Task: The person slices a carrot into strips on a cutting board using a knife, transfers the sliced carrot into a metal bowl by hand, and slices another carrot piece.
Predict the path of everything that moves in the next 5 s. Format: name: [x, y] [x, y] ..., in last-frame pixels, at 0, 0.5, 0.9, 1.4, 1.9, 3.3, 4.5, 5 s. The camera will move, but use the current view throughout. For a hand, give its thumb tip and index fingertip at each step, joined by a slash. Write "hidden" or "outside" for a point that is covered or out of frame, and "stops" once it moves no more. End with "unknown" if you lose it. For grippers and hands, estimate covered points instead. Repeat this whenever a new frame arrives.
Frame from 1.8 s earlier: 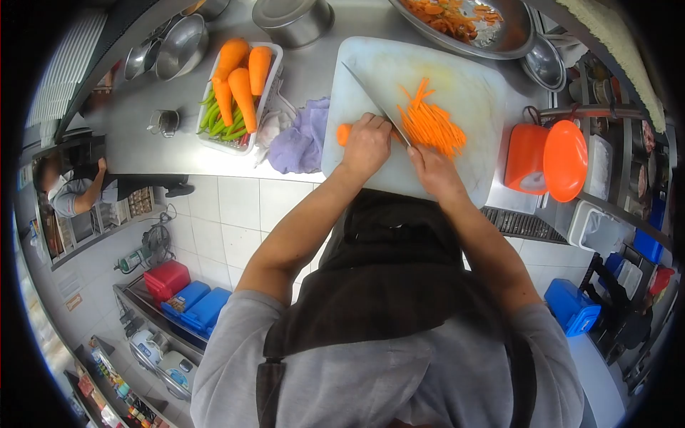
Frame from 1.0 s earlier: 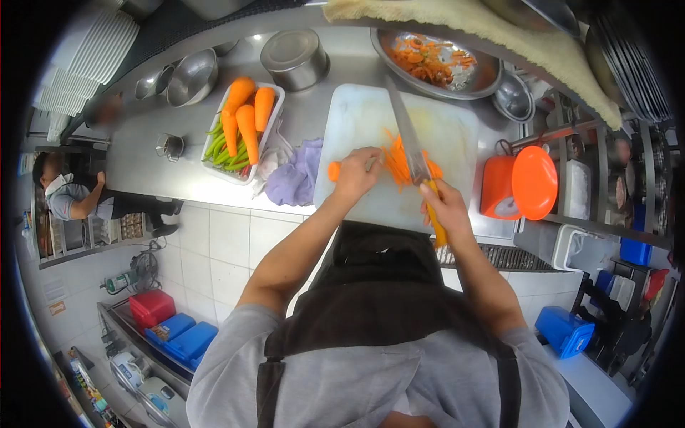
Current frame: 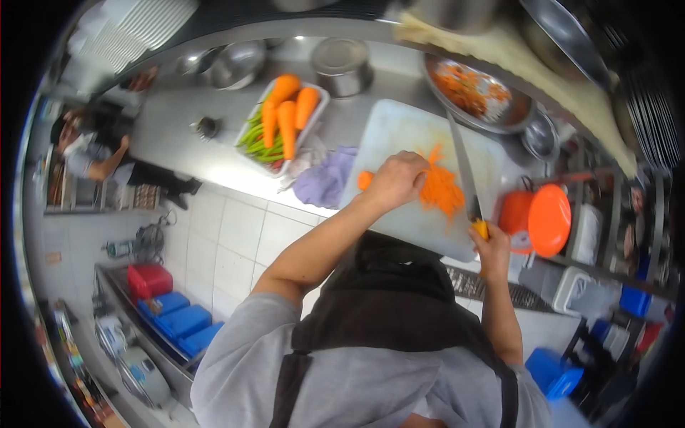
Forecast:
chef's knife with yellow handle: [469, 187] [469, 203] [474, 206] [472, 210] [472, 224] [476, 218] [468, 202] [468, 214]
white basket of carrots and green chilies: [280, 126] [288, 124] [256, 136] [248, 132] stops
deep straight-sided metal bowl: [341, 66] [341, 66] [341, 66] [341, 66] [341, 66] [342, 82] [340, 93] [340, 93]
left hand: [424, 175]/[426, 166] [240, 142]/[240, 137] [214, 157]/[215, 152] [326, 31]/[317, 21] [328, 62]/[327, 64] [351, 79]/[354, 58] [372, 195]/[381, 179] [434, 173]/[427, 150]
right hand: [470, 228]/[476, 224] [467, 238]/[469, 234] [472, 238]/[476, 237] [471, 244]/[478, 245] [471, 261]/[476, 262] [475, 253]/[484, 249] [469, 237]/[477, 226] [467, 246]/[476, 237]

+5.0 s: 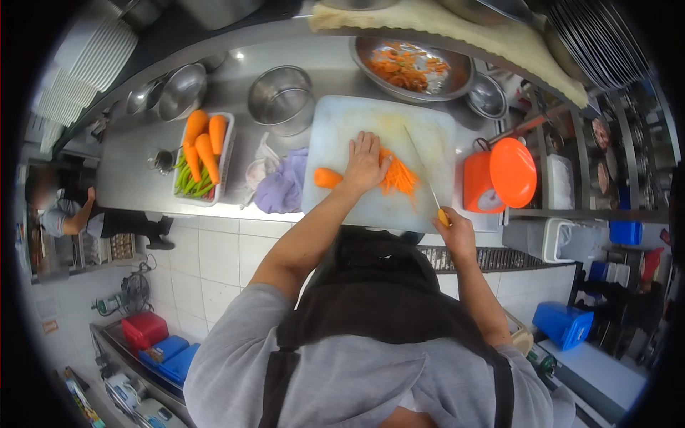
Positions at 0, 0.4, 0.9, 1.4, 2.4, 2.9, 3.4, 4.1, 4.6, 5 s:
chef's knife with yellow handle: [429, 186] [426, 180] [447, 223] [437, 173] [439, 178] [439, 178] [434, 166] [417, 213] [388, 184] [349, 154]
pile of carrot strips: [397, 175] [384, 164] [395, 175] [392, 172] [392, 172] [392, 172] [392, 172] [405, 170] [369, 134] [289, 104]
left hand: [386, 154]/[375, 134] [420, 188]/[422, 165] [403, 181]/[404, 162] [411, 222]/[422, 203] [407, 293]/[399, 286] [389, 285]/[380, 278] [384, 198]/[380, 177] [420, 177]/[412, 155] [376, 139]/[369, 124] [287, 80]/[281, 84]
right hand: [436, 217]/[443, 206] [439, 215]/[447, 198] [461, 257]/[468, 243] [453, 215]/[460, 205] [440, 333]/[441, 332] outside [443, 206]/[453, 188] [428, 240]/[432, 225] [396, 223]/[402, 200] [356, 187]/[353, 167]

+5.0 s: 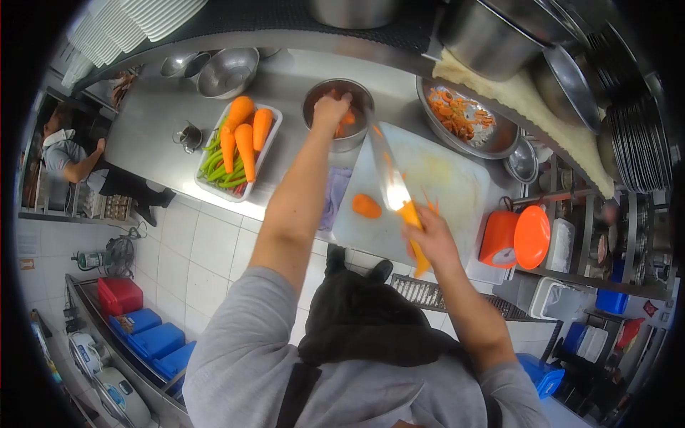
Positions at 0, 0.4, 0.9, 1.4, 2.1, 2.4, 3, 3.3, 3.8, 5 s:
chef's knife with yellow handle: [393, 187] [457, 243] [450, 250] [400, 228] [384, 150] [382, 154] [373, 143] [395, 162] [434, 212] [442, 219]
left hand: [350, 96]/[340, 96] [384, 108]/[384, 105] [421, 218]/[421, 200] [410, 179]/[408, 162] [373, 173]/[384, 148] [340, 117]/[340, 95] [349, 180]/[371, 149] [335, 109]/[335, 90] [340, 132]/[342, 116] [363, 211]/[372, 192]
right hand: [403, 226]/[402, 205] [453, 284]/[464, 266] [448, 287]/[454, 271] [414, 269]/[417, 245] [388, 187]/[388, 167] [387, 194]/[388, 173] [375, 184]/[375, 162] [406, 211]/[406, 181] [446, 255]/[448, 231] [455, 252]/[456, 238]

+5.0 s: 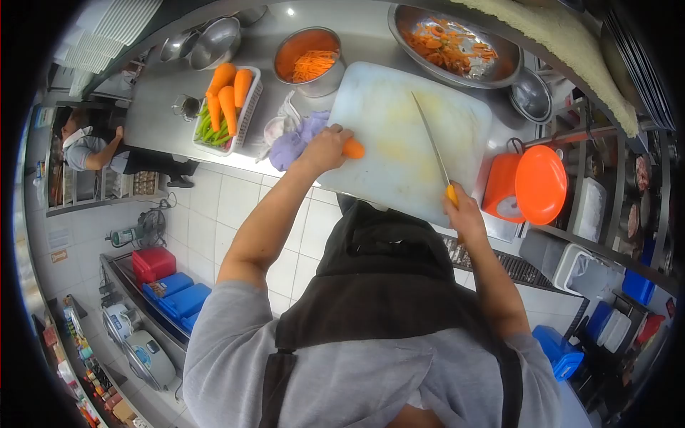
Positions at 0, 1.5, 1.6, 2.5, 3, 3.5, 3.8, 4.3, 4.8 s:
chef's knife with yellow handle: [440, 162] [411, 146] [413, 146] [413, 146] [405, 137] stops
carrot chunk: [351, 149] [405, 151] stops
left hand: [343, 153]/[351, 132] [399, 148]/[400, 137] stops
right hand: [447, 196]/[450, 181] [429, 173]/[430, 175] [432, 173]/[433, 175] [436, 177]/[436, 179] [424, 162]/[424, 164] [423, 164]/[425, 167] [427, 163]/[426, 169] [421, 164]/[422, 167] [424, 169]/[425, 175]

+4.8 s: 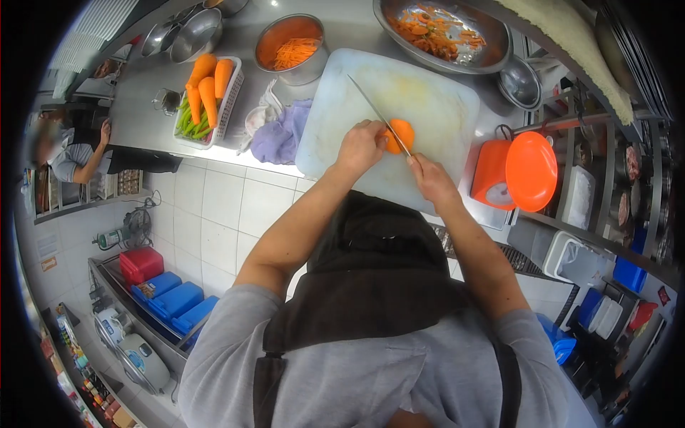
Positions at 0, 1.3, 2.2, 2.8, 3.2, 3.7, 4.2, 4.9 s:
chef's knife with yellow handle: [390, 128] [391, 134] [416, 146] [404, 150] [384, 128] [396, 139] [382, 126] [387, 135]
left hand: [383, 135]/[383, 128] [400, 135]/[403, 130] [380, 133]/[380, 126] stops
right hand: [410, 156]/[412, 162] [411, 160]/[411, 154] [437, 184]/[436, 181] [430, 186]/[432, 181] [404, 154]/[405, 153] [423, 172]/[424, 172] [403, 155]/[404, 154] [407, 161]/[410, 160]

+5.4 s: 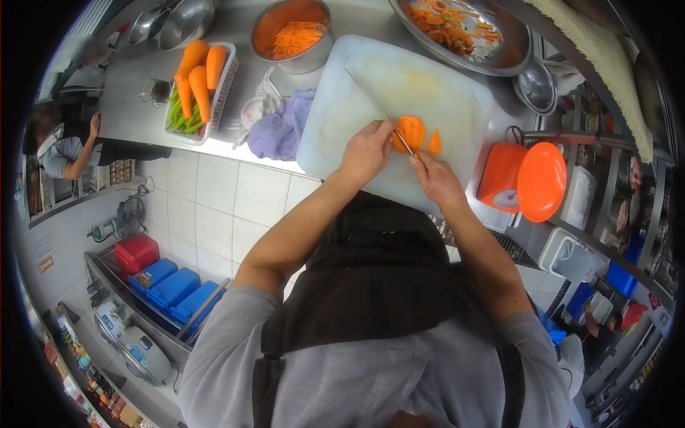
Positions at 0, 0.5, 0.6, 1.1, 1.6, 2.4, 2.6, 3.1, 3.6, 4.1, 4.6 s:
chef's knife with yellow handle: [392, 126] [398, 128] [402, 127] [401, 140] [391, 123] [393, 131] [385, 125] [396, 134] [390, 128] stops
left hand: [389, 134]/[396, 125] [386, 134]/[383, 120] [387, 134]/[384, 124] [387, 135]/[386, 131] stops
right hand: [414, 155]/[415, 151] [419, 162]/[420, 160] [424, 165]/[424, 162] [428, 176]/[430, 173] [413, 152]/[413, 154] [414, 161]/[415, 162] [408, 156]/[408, 154] [421, 169]/[421, 168] [412, 157]/[414, 161] stops

